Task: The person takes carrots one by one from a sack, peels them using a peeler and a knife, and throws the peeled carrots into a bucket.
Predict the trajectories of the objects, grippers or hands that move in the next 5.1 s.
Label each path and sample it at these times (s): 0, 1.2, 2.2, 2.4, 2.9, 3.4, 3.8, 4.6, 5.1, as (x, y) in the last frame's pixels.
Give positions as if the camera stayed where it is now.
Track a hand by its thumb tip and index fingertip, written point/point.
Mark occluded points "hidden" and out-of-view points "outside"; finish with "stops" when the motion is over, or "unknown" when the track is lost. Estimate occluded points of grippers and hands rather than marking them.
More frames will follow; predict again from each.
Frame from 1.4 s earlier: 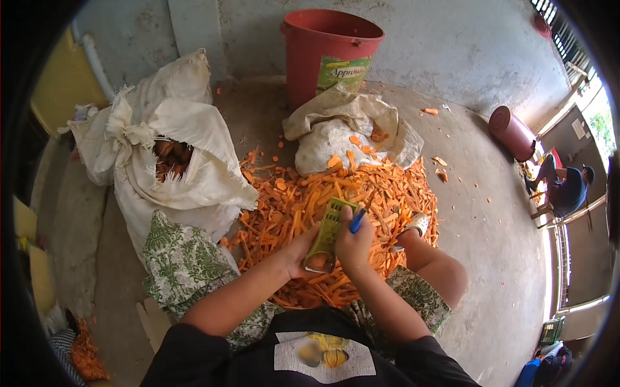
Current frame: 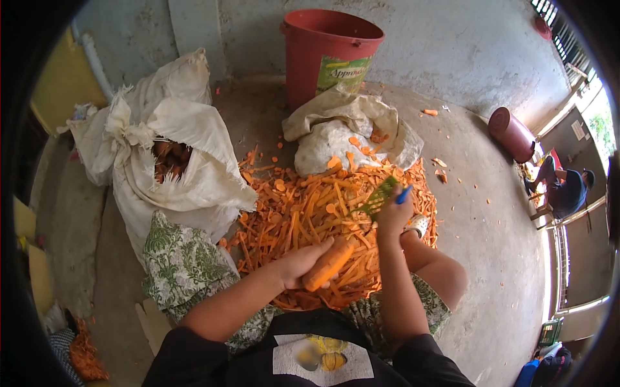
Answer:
green peeler: (376, 198) (331, 225) (361, 206) (325, 232) (337, 223) (381, 200) (348, 209) (338, 260) (336, 244)
blue-handled knife: (404, 193) (365, 214) (410, 191) (357, 221) (385, 208) (423, 188) (378, 201) (328, 234) (339, 224)
carrot: (328, 264) (320, 254) (316, 249) (315, 259) (314, 244) (321, 254) (321, 257) (315, 228) (318, 240)
left hand: (329, 238)/(345, 255) (317, 220)/(336, 235) (319, 221)/(338, 240) (314, 218)/(335, 233) (315, 217)/(333, 230) (320, 230)/(338, 248) (319, 229)/(336, 244) (321, 240)/(319, 224) (338, 253)/(326, 229)
right hand: (400, 184)/(391, 189) (356, 200)/(353, 212) (382, 188)/(373, 195) (344, 206)/(343, 217) (360, 199)/(353, 207) (407, 187)/(398, 199) (368, 188)/(365, 193) (339, 243)/(344, 240) (338, 233)/(341, 239)

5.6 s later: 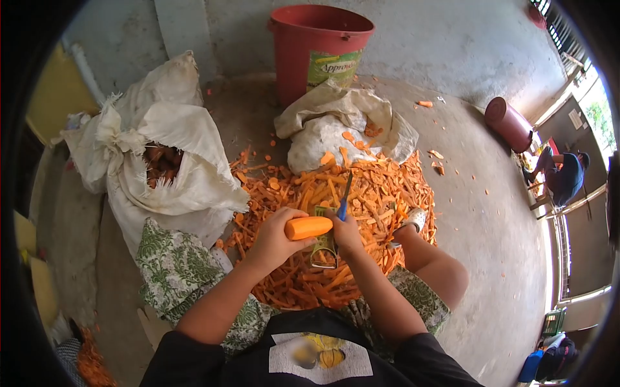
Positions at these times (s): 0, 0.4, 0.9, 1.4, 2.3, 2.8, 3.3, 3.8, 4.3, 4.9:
green peeler: (324, 242) (322, 241) (323, 256) (338, 246) (341, 251) (351, 251) (343, 250) (337, 242) (336, 217) (317, 253)
blue-handled knife: (345, 201) (336, 209) (312, 224) (340, 219) (325, 218) (338, 218) (328, 220) (324, 214) (368, 181) (338, 207)
carrot: (308, 227) (305, 235) (294, 221) (303, 241) outside hidden hidden hidden hidden hidden
long carrot: hidden hidden hidden hidden hidden hidden hidden hidden (256, 180) (301, 222)
left hand: (313, 240)/(304, 217) (305, 247)/(302, 228) (299, 232)/(297, 217) (311, 254)/(309, 240) (275, 5)/outside (182, 186)/(178, 185) (165, 175)/(161, 173) (168, 172)/(165, 171) (250, 168)/(261, 171) (300, 223)/(291, 207)
right hand: (329, 208)/(326, 220) (332, 212)/(334, 223) (322, 235)/(330, 237) (337, 228)/(345, 236) (337, 229)/(342, 235) (344, 229)/(352, 235) (334, 230)/(342, 233) (328, 222)/(338, 226) (345, 188)/(346, 203) (321, 218)/(314, 222)

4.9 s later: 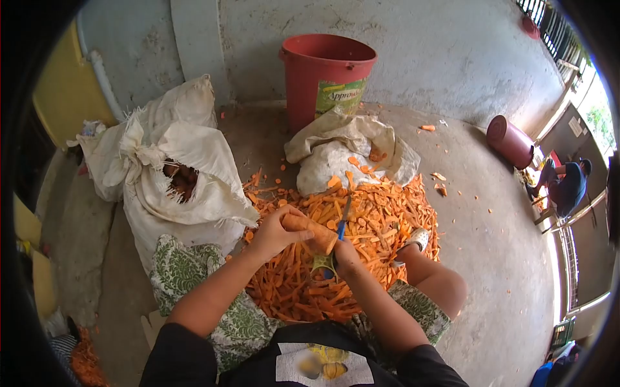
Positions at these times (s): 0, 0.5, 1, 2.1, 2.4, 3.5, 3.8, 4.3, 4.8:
green peeler: (324, 263) (344, 224) (337, 220) (328, 221) (325, 228) (367, 243) (359, 235) (335, 222) (308, 203)
blue-handled knife: (343, 222) (354, 232) (346, 227) (335, 222) (336, 227) (386, 219) (391, 224) (354, 222) (319, 206)
long carrot: (310, 231) (322, 241) (314, 251) (316, 243) (312, 248) (295, 238) (296, 239) (277, 235) (244, 245)
left hand: (309, 231)/(302, 219) (325, 241)/(319, 253) (314, 232)/(321, 246) (317, 251)/(315, 239) (313, 260)/(312, 253) (290, 210)/(304, 224) (289, 212)/(304, 224) (281, 218)/(283, 223) (294, 240)/(291, 231)
right hand: (328, 231)/(321, 235) (342, 224)/(342, 229) (329, 225)/(342, 219) (313, 237)/(338, 217) (313, 244)/(328, 223) (384, 214)/(374, 223) (379, 231)/(380, 233) (354, 235)/(358, 228) (324, 208)/(318, 202)

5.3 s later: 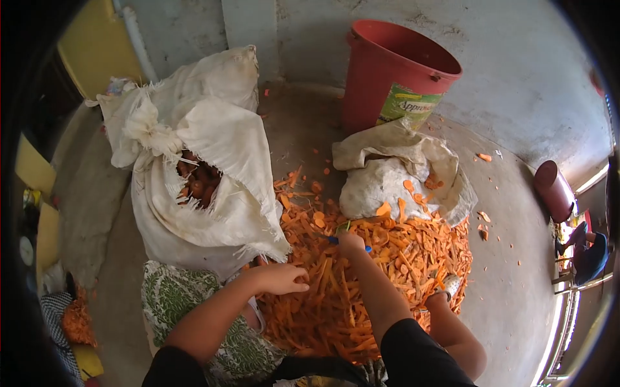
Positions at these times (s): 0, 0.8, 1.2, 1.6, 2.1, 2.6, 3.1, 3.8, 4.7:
green peeler: (343, 229) (359, 267) (377, 287) (390, 302) (406, 306) (382, 339) (377, 289) (364, 313) (373, 294)
blue-handled knife: (336, 241) (382, 235) (379, 279) (391, 299) (419, 292) (395, 320) (402, 306) (399, 294) (412, 280)
thick carrot: hidden hidden hidden (196, 146) (303, 306) (325, 340) (325, 302) (346, 326) (347, 316)
left hand: (305, 287)/(302, 277) (208, 188)/(200, 182) (207, 185)/(198, 181) (187, 139)/(192, 148) (267, 324)/(324, 294) (333, 325)/(348, 326) (326, 287)/(336, 279) (346, 300)/(366, 312) (345, 294)/(363, 305)
right hand: (343, 243)/(341, 239) (374, 245)/(373, 239) (385, 295)/(390, 283) (389, 315)/(396, 294) (411, 307)/(418, 300) (384, 335)/(385, 320) (388, 298)/(385, 303) (375, 298)/(379, 295) (397, 282)/(398, 284)

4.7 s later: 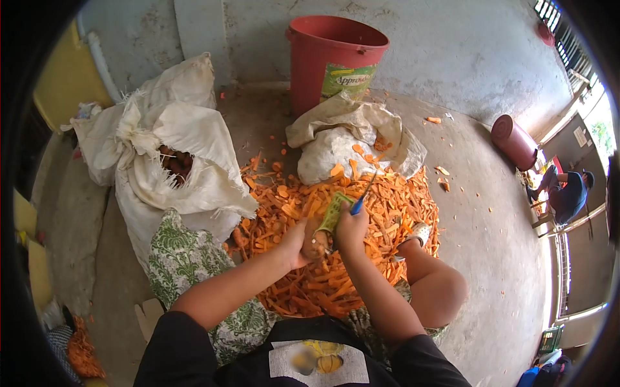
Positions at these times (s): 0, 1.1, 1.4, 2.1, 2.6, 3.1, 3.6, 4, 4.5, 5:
green peeler: (331, 219) (328, 223) (366, 205) (359, 208) (369, 208) (378, 204) (375, 204) (354, 208) (332, 225) (329, 225)
blue-handled knife: (361, 199) (355, 213) (388, 200) (385, 203) (396, 202) (409, 194) (401, 199) (381, 199) (356, 215) (359, 211)
thick carrot: (314, 241) (316, 256) (327, 262) (320, 255) (325, 261) (325, 263) (324, 264) (325, 263) (320, 260) (321, 255)
left hand: (307, 220)/(325, 228) (314, 226)/(329, 238) (323, 235)/(336, 252) (315, 233)/(330, 248) (328, 239)/(339, 254) (326, 237)/(340, 254) (328, 237)/(342, 254) (327, 237)/(341, 253) (326, 233)/(335, 245) (317, 223)/(334, 234)
right hand: (349, 203)/(351, 207) (345, 204)/(346, 205) (382, 195)/(383, 196) (375, 196)/(371, 202) (385, 195)/(381, 199) (395, 193)/(392, 198) (392, 194)/(389, 198) (369, 195)/(373, 194) (350, 208)/(355, 207) (350, 203)/(351, 203)

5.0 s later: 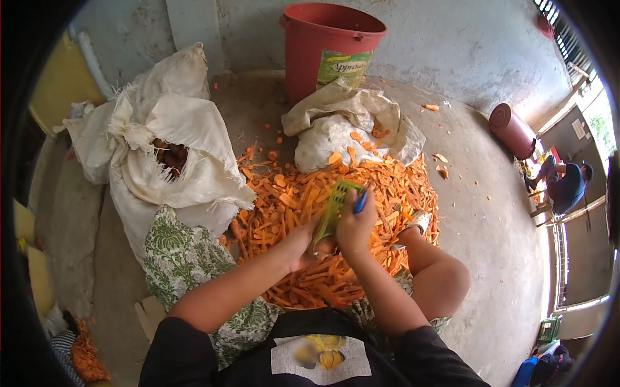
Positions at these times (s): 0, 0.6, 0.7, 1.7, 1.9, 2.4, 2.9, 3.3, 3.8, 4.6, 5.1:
green peeler: (330, 215) (322, 219) (346, 200) (321, 227) (359, 193) (322, 226) (364, 211) (336, 249) (346, 243) (327, 244) (326, 247)
blue-handled knife: (361, 200) (347, 206) (374, 189) (346, 217) (388, 187) (345, 214) (380, 192) (328, 220) (352, 223) (333, 213) (330, 222)
thick carrot: (323, 247) (315, 253) (323, 250) (314, 257) (326, 252) (314, 255) (307, 228) (305, 212) (339, 261) (311, 223) (309, 215)
left hand: (318, 213)/(335, 224) (314, 216)/(329, 228) (323, 222)/(335, 235) (318, 220)/(333, 227) (323, 222)/(337, 238) (311, 221)/(327, 229) (316, 220)/(312, 218) (311, 228)/(304, 208) (337, 272)/(347, 249) (312, 239)/(308, 217) (309, 231)/(306, 211)
right hand: (352, 192)/(353, 192) (341, 198)/(343, 203) (366, 182)/(366, 187) (339, 205)/(343, 201) (379, 181)/(379, 181) (340, 204)/(344, 202) (370, 191)/(370, 189) (331, 229)/(339, 229) (349, 229)/(353, 236) (329, 216)/(331, 213) (332, 230)/(335, 226)

